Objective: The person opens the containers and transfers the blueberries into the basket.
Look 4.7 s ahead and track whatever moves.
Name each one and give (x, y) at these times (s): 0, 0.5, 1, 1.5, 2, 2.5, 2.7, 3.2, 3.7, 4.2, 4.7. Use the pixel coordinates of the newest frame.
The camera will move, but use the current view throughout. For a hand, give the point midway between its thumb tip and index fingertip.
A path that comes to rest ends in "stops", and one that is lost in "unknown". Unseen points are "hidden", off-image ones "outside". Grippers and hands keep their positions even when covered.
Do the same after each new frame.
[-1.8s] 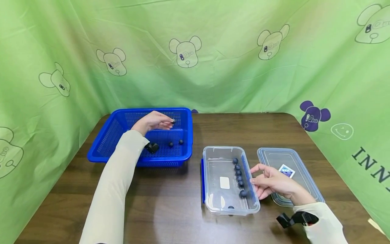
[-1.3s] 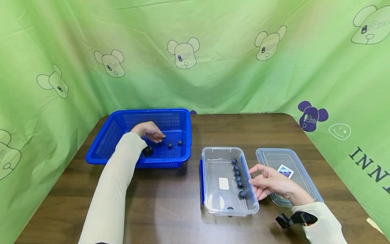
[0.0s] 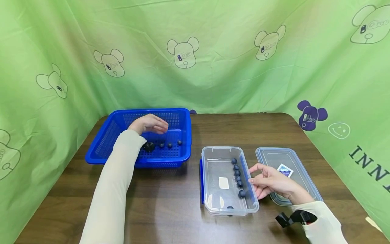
blueberry: (241, 193) (241, 193) (241, 193) (241, 193) (241, 193) hidden hidden hidden (239, 187) (216, 155) (181, 131)
blueberry: (230, 208) (230, 208) (230, 208) (230, 208) (230, 208) (216, 205) (211, 204) (220, 206) (216, 201) stops
left hand: (178, 126) (199, 123) (231, 146) (241, 183) (249, 195) (252, 207) (252, 208) (252, 208) (248, 187) (226, 156) (191, 132)

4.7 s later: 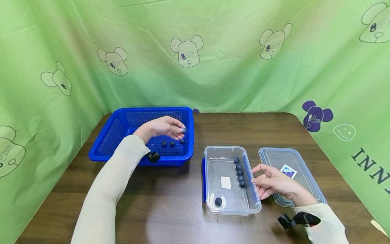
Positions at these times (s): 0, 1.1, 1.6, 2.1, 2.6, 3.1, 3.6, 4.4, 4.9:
blueberry: (184, 130) (161, 134) (159, 140) stops
left hand: (194, 131) (172, 135) (171, 140) (170, 129) (190, 121) (216, 140) (234, 173) (227, 202) (227, 208)

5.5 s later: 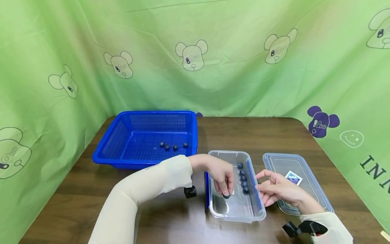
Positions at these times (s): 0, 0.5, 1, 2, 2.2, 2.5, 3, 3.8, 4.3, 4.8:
blueberry: (226, 195) (219, 166) (196, 142) (158, 138) (157, 142) (158, 144) (159, 147) stops
left hand: (238, 196) (230, 165) (206, 142) (168, 139) (167, 142) (167, 144) (166, 143) (186, 128) (210, 139) (240, 160)

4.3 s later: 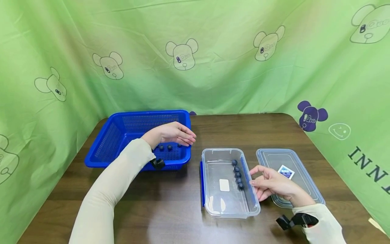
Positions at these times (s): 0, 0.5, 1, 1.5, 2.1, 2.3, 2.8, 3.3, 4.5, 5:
blueberry: (240, 186) (240, 186) (240, 186) (240, 186) (243, 186) (243, 186) (235, 161) (215, 135) (160, 121) (150, 133)
left hand: (203, 138) (233, 157) (245, 181) (250, 189) (255, 189) (255, 188) (246, 163) (226, 138) (170, 120) (161, 132)

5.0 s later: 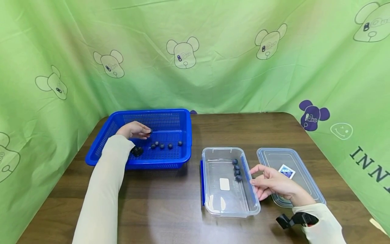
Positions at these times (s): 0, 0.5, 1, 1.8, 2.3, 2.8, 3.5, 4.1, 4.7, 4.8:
blueberry: (150, 131) (149, 138) (148, 145) stops
blueberry: (238, 178) (238, 178) (238, 178) (238, 178) (238, 178) (238, 178) (238, 178) (241, 182) (244, 187) (244, 187)
left hand: (161, 131) (162, 140) (163, 135) (183, 122) (208, 132) (229, 152) (244, 176) (250, 183) (256, 189) (256, 189)

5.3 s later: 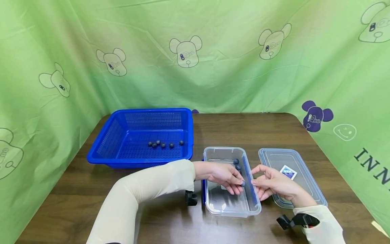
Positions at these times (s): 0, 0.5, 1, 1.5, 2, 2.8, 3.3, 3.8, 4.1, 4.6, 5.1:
blueberry: (243, 183) (232, 168) (208, 142) (181, 122) (164, 119) (153, 133) (155, 140) stops
left hand: (254, 186) (242, 169) (218, 144) (192, 123) (175, 118) (165, 133) (165, 138) (166, 132) (173, 120) (197, 120) (228, 144)

